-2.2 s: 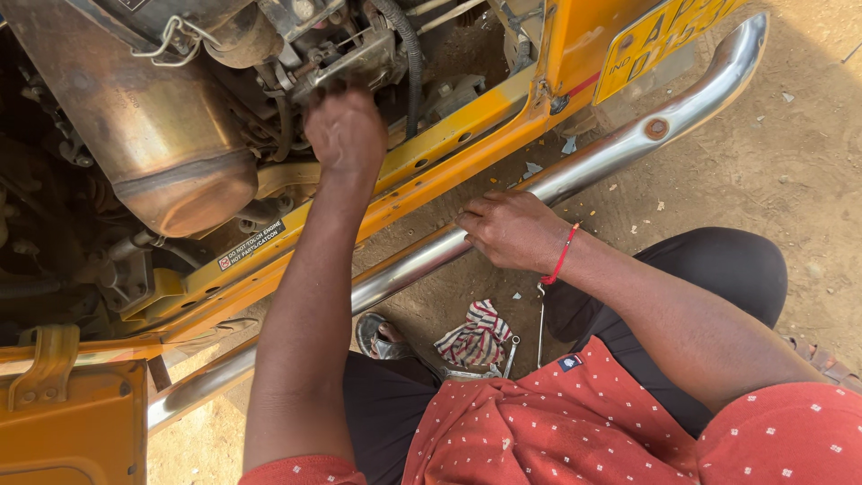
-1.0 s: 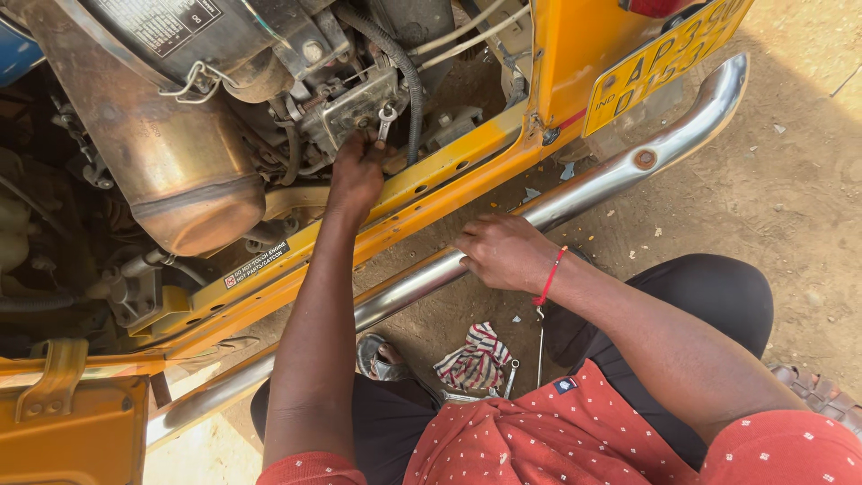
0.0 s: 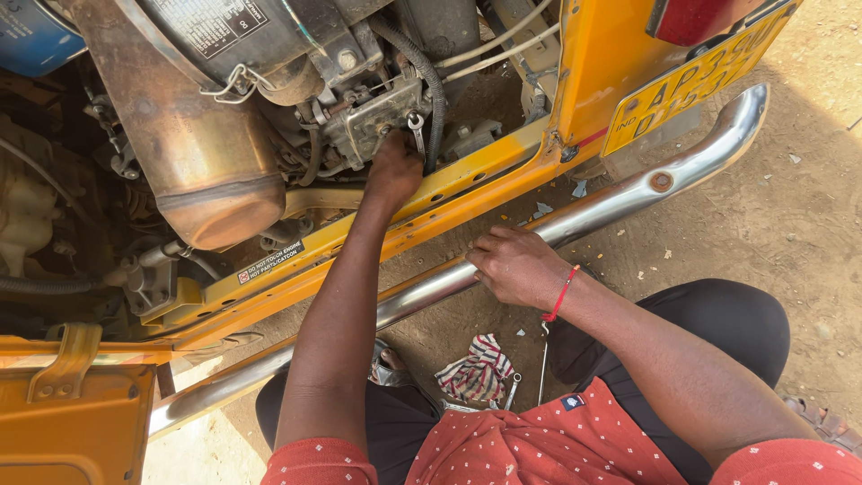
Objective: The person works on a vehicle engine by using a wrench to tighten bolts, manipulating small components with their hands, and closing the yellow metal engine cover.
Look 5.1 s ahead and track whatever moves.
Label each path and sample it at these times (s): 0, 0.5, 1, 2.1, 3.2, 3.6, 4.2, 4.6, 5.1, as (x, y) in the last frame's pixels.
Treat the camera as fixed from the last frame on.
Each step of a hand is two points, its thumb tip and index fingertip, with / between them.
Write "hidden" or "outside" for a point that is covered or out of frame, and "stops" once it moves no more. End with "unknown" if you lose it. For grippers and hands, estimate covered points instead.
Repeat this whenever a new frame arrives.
small silver wrench: (419, 135) (422, 131) (417, 130) (408, 124) (391, 124) (400, 149) (418, 198) (439, 165) (410, 124)
left hand: (412, 152)/(413, 147) (419, 149)/(423, 143) (420, 162)/(412, 154) (408, 131)/(404, 131) (388, 147)/(387, 139) (370, 144)/(362, 148) (415, 192)/(431, 198) (396, 212)/(362, 176) (401, 228)/(376, 194)
right hand: (481, 277)/(474, 259) (481, 277)/(471, 258) (481, 278)/(474, 261) (489, 283)/(473, 261) (506, 294)/(488, 270) (520, 290)/(501, 269) (430, 256)/(428, 237) (456, 164)/(451, 161) (439, 122)/(422, 112)

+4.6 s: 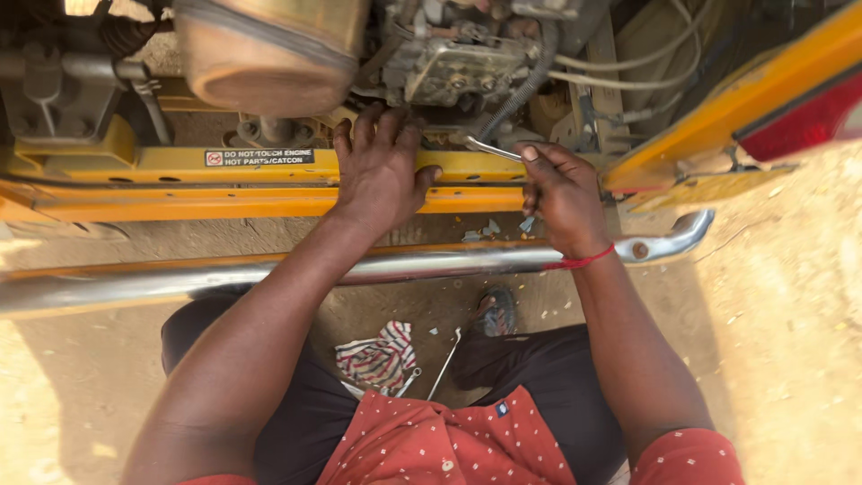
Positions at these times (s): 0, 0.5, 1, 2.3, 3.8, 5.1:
small silver wrench: (501, 151) (492, 97) (515, 94) (395, 134) (436, 64) (417, 73)
left hand: (438, 175)/(420, 121) (427, 193)/(411, 145) (421, 194)/(413, 145) (439, 119)/(442, 112) (448, 78)/(451, 75) (437, 66)/(428, 67)
right hand: (523, 158)/(512, 153) (524, 111)/(513, 93) (530, 105)/(530, 100) (475, 220)/(488, 186) (507, 271)/(509, 243) (501, 277)/(505, 252)

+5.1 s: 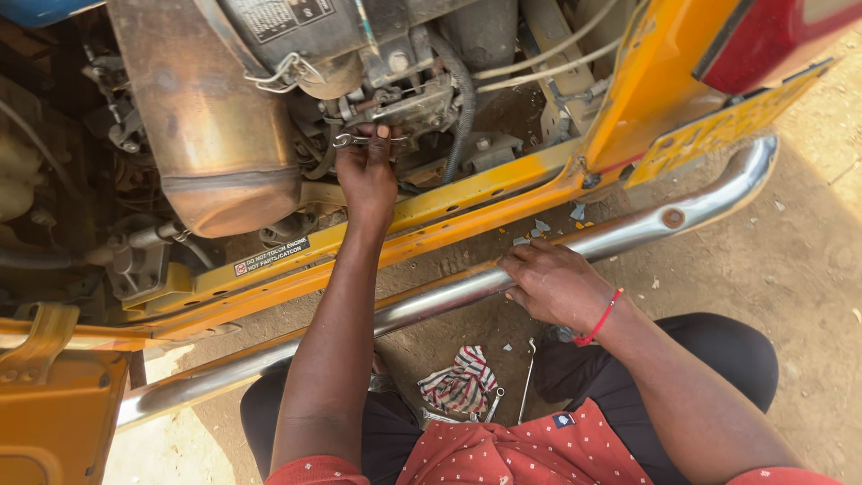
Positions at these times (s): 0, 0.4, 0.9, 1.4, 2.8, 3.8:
small silver wrench: (369, 140) (383, 119) (396, 107) (392, 104) (424, 109) (423, 103)
left hand: (383, 128)/(379, 130) (408, 127)/(404, 130) (401, 135)/(408, 111) (406, 135)/(393, 125) (401, 134)/(382, 141) (413, 151)/(399, 149)
right hand: (512, 298)/(510, 271) (514, 296)/(511, 272) (490, 234)/(474, 201) (434, 113)/(415, 100) (438, 111)/(441, 89) (454, 109)/(449, 94)

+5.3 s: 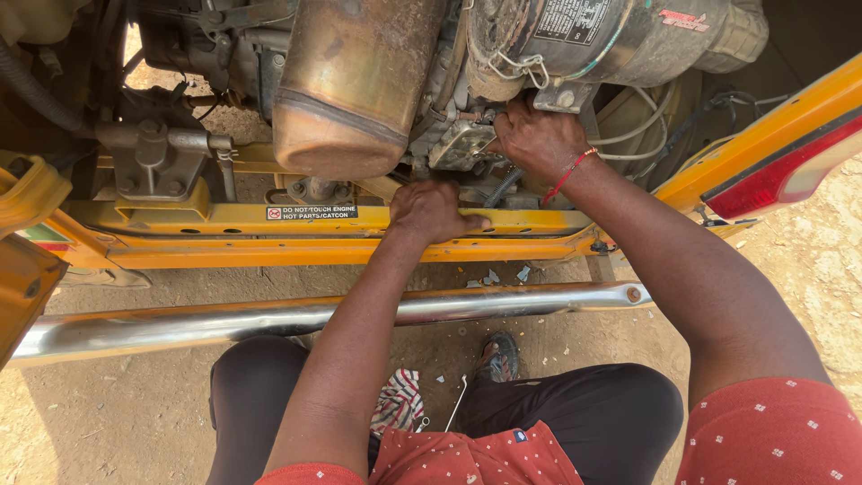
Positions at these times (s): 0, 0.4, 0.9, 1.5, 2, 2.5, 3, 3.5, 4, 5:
small silver wrench: (492, 141) (494, 145) (496, 143) (500, 142) (558, 274) (555, 315) hidden hidden hidden hidden
left hand: (484, 229)/(447, 208) (469, 254)/(442, 215) (468, 251)/(443, 216) (481, 216)/(451, 191) (454, 169)/(436, 147) (452, 159)/(435, 145) (461, 217)/(443, 175) (446, 333)/(472, 288) (424, 352)/(442, 307) (429, 361)/(448, 316)
right hand: (495, 153)/(517, 129) (491, 155)/(517, 133) (492, 152)/(520, 124) (503, 154)/(523, 140) (553, 274)/(560, 272) (535, 329)/(543, 320) (482, 386)/(480, 366) (493, 376)/(497, 357) (484, 364)/(486, 344) (472, 369)/(471, 354)

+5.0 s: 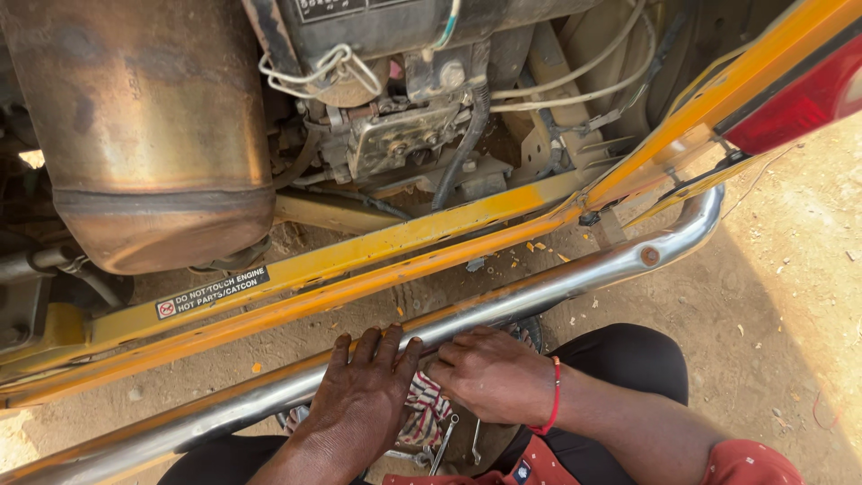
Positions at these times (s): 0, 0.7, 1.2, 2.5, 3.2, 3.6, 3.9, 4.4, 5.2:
left hand: (398, 399)/(411, 338) (400, 401)/(414, 325) (398, 407)/(412, 330) outside/(480, 342) outside/(517, 408) (498, 464)/(521, 404) (492, 481)/(520, 419) (388, 459)/(349, 423) (475, 384)/(426, 383)
right hand: (448, 396)/(445, 377) (462, 395)/(449, 374) (471, 408)/(464, 378) outside/(404, 431) outside/(410, 478) outside outside outside outside/(430, 447)

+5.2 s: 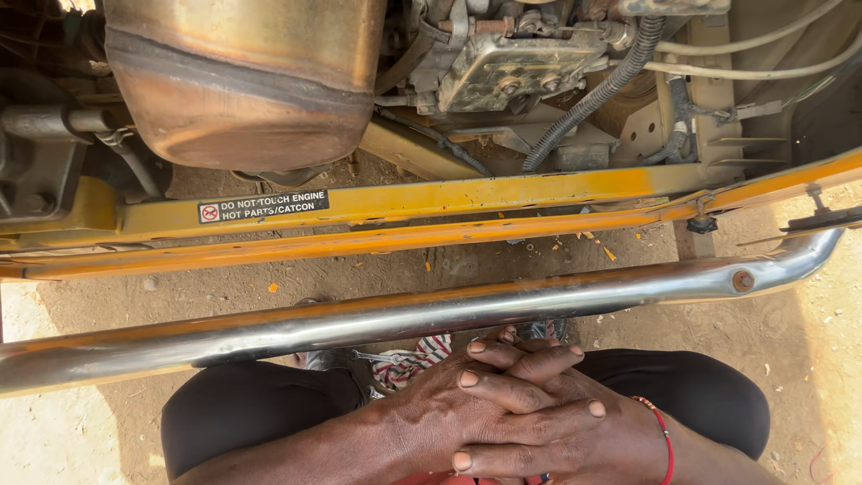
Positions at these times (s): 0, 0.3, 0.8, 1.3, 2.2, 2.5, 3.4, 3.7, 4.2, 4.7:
left hand: (518, 364)/(475, 353) (514, 371)/(506, 261) (408, 338)/(441, 253) (407, 339)/(440, 259) (406, 343)/(439, 259) (406, 335)/(441, 257) (404, 334)/(440, 259) (402, 335)/(439, 260) (418, 330)/(445, 263) (434, 346)/(464, 263)
right hand: (503, 472)/(473, 422) (562, 301)/(590, 230) (512, 36)/outside (530, 8)/outside (523, 31)/outside outside (552, 9)/outside (623, 11)/outside (510, 245)/(531, 230) (542, 322)/(538, 261)

